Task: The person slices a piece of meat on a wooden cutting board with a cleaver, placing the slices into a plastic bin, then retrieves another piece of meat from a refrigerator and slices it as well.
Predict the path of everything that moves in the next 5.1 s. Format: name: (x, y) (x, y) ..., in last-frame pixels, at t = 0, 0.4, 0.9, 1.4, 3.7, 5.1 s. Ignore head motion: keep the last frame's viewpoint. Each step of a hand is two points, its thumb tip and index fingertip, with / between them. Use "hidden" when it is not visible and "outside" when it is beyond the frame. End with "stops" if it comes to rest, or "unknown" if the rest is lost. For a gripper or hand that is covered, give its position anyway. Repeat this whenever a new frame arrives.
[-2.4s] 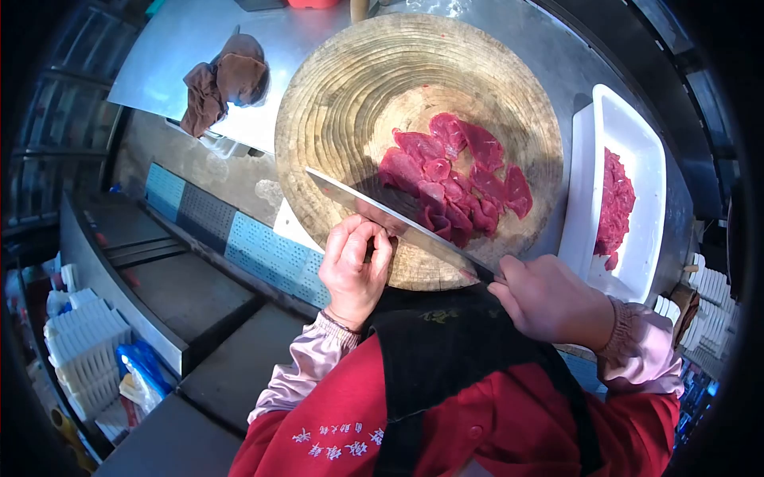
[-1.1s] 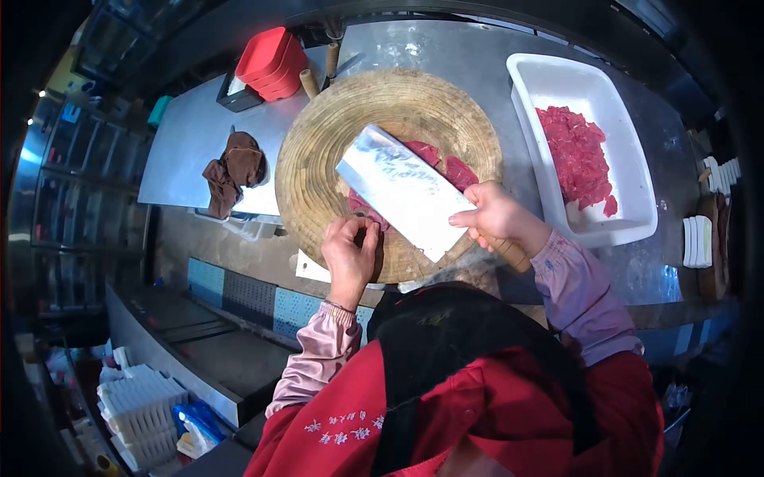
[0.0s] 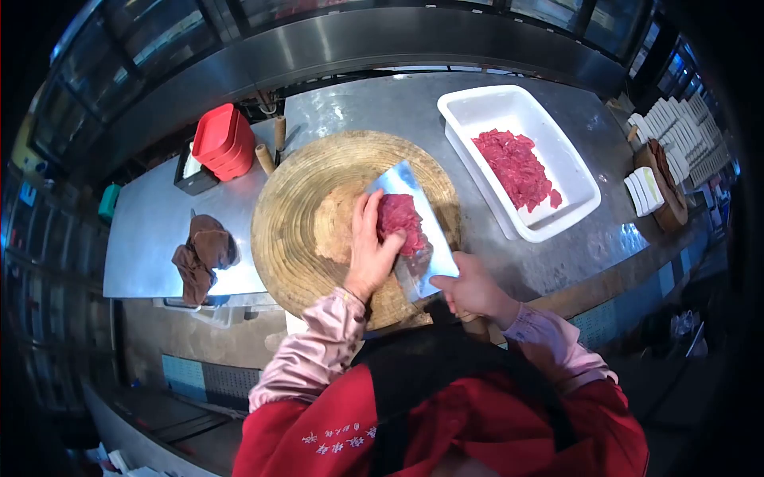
steel cleaver with wooden handle: (420, 233) (537, 174) (622, 154) (597, 165) hidden hidden
pile of raw meat slices: (400, 222) (478, 164) (519, 174) (519, 174) hidden hidden
left hand: (410, 241)/(388, 198) (504, 169)/(497, 131) (525, 143)/(510, 136) (536, 309)/(533, 310) outside (416, 474)/outside
right hand: (433, 279)/(440, 276) (513, 266)/(527, 259) (609, 214)/(609, 211) (588, 208)/(588, 203) (440, 271)/(455, 262) (420, 305)/(419, 297)

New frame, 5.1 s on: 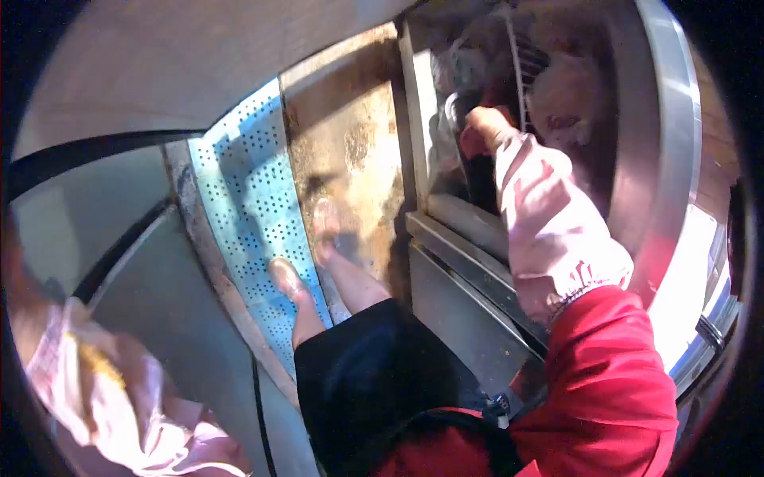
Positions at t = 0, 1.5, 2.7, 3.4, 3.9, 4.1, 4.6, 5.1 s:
steel cleaver with wooden handle: hidden (702, 377) hidden (723, 218) (701, 225) (716, 225) (714, 250) (722, 259)

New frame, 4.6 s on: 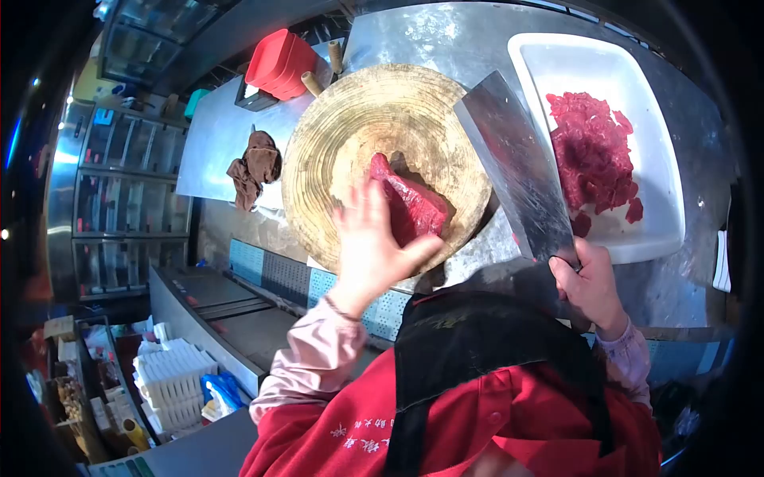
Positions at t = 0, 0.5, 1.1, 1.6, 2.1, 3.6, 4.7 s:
steel cleaver with wooden handle: (519, 169) (519, 182) (504, 167) (506, 162) (482, 153) (474, 153) (508, 172)
large chunk of raw red meat: (406, 209) (360, 209) (348, 224) (367, 202) (368, 204) (377, 211) (384, 209)
left hand: (425, 236)/(368, 180) (356, 224)/(342, 188) (297, 213)/(335, 175) (334, 179)/(321, 171) (364, 222)/(346, 198) (348, 239)/(351, 231) (389, 253)/(377, 187)
right hand: (554, 260)/(560, 267) (560, 277)/(565, 282) (548, 267)/(549, 266) (544, 252)/(546, 255) (532, 234)/(536, 234) (530, 230)/(537, 232) (543, 260)/(551, 268)

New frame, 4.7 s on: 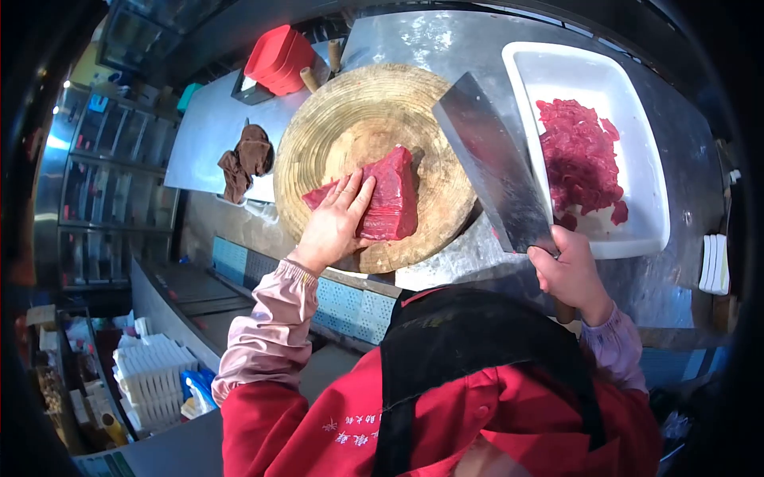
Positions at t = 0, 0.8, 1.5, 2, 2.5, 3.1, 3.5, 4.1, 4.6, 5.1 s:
steel cleaver with wooden handle: (499, 167) (473, 155) (430, 224) (405, 200) (427, 158) (406, 216) (409, 213) (424, 185) (412, 225) (398, 214)
large chunk of raw red meat: (376, 199) (364, 215) (347, 211) (342, 188) (367, 185) (362, 177) (354, 181) (364, 185) (363, 178) (363, 184)
left hand: (379, 244)/(372, 177) (341, 187)/(344, 158) (379, 260)/(375, 236) (400, 220)/(388, 187) (399, 208)/(393, 195) (408, 219)/(394, 192) (395, 232)/(381, 200) (398, 208)/(391, 194) (397, 213)/(390, 198) (396, 227)/(387, 210)
right hand: (532, 250)/(540, 258) (529, 236)/(543, 241) (537, 257)/(533, 234) (503, 229)/(503, 216) (509, 219)/(515, 211) (517, 250)/(509, 227) (506, 246)/(505, 231) (499, 224)/(504, 219) (519, 264)/(516, 243) (498, 249)/(500, 236)

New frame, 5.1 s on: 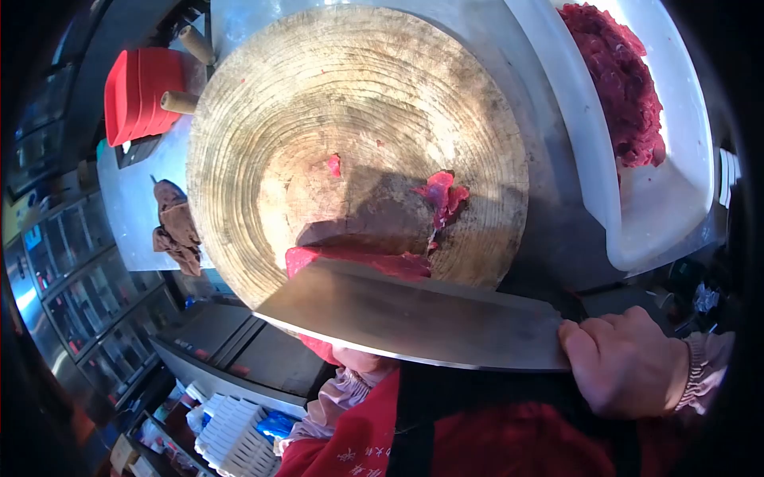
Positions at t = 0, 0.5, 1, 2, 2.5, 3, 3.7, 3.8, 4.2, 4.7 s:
steel cleaver with wooden handle: (415, 317) (392, 292) (455, 104) (359, 85) (508, 188) (414, 271) (373, 325) (348, 321) (354, 309) (313, 282)
large chunk of raw red meat: (334, 258) (314, 328) (341, 304) (336, 312) (331, 319) (338, 323) (323, 257) (321, 255) (328, 258) (305, 330)
left hand: (410, 300)/(391, 294) (414, 298)/(375, 288) (401, 300)/(384, 300) (398, 302)/(386, 307) (395, 304)/(381, 311) (397, 306)/(385, 312) (395, 303)/(375, 293) stops
right hand: (573, 362)/(576, 337) (537, 345)/(547, 340) (550, 162)/(560, 168) (519, 190)/(523, 184) (548, 276)/(550, 278) (571, 353)/(571, 345) (547, 367)/(539, 331) (525, 365)/(519, 327) (533, 352)/(528, 313) (460, 341)/(459, 307)

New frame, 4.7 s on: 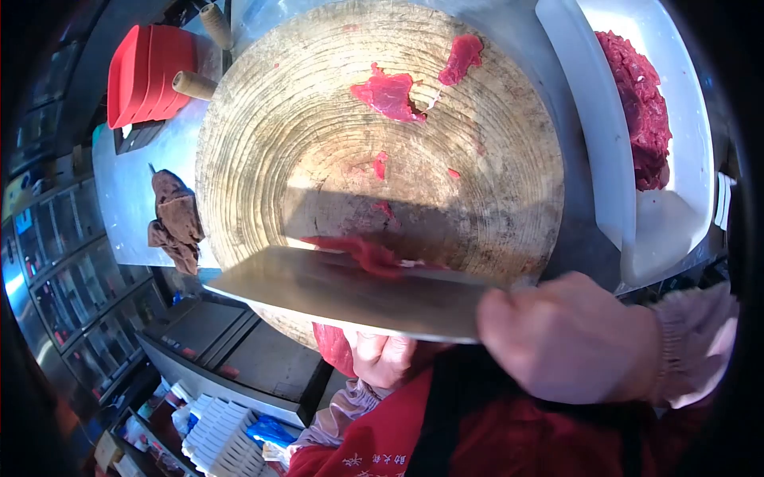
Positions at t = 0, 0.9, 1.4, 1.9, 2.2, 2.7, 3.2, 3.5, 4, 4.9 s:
steel cleaver with wooden handle: (356, 295) (473, 351) (385, 332) (386, 321) (302, 303) (417, 178) (461, 339) (385, 331) (355, 320) (390, 313)
large chunk of raw red meat: (334, 343) (356, 284) (344, 267) (341, 360) (330, 345) (362, 325) (337, 296) (330, 277) (335, 362) (337, 351)
left hand: (428, 321)/(417, 308) (428, 335)/(407, 324) (395, 350)/(392, 328) (405, 362)/(410, 328) (436, 316)/(415, 305) (433, 309)/(422, 311) (427, 344)/(402, 332) (391, 361)/(380, 334) (390, 357)/(400, 328) (440, 309)/(412, 306)
right hand: (509, 353)/(509, 320) (618, 379)/(613, 342) (556, 363)/(547, 328) (549, 361)/(542, 326) (458, 360)/(456, 344) (590, 314)/(597, 305) (609, 359)/(604, 331) (560, 353)/(554, 319) (535, 361)/(523, 325) (544, 353)/(547, 339)

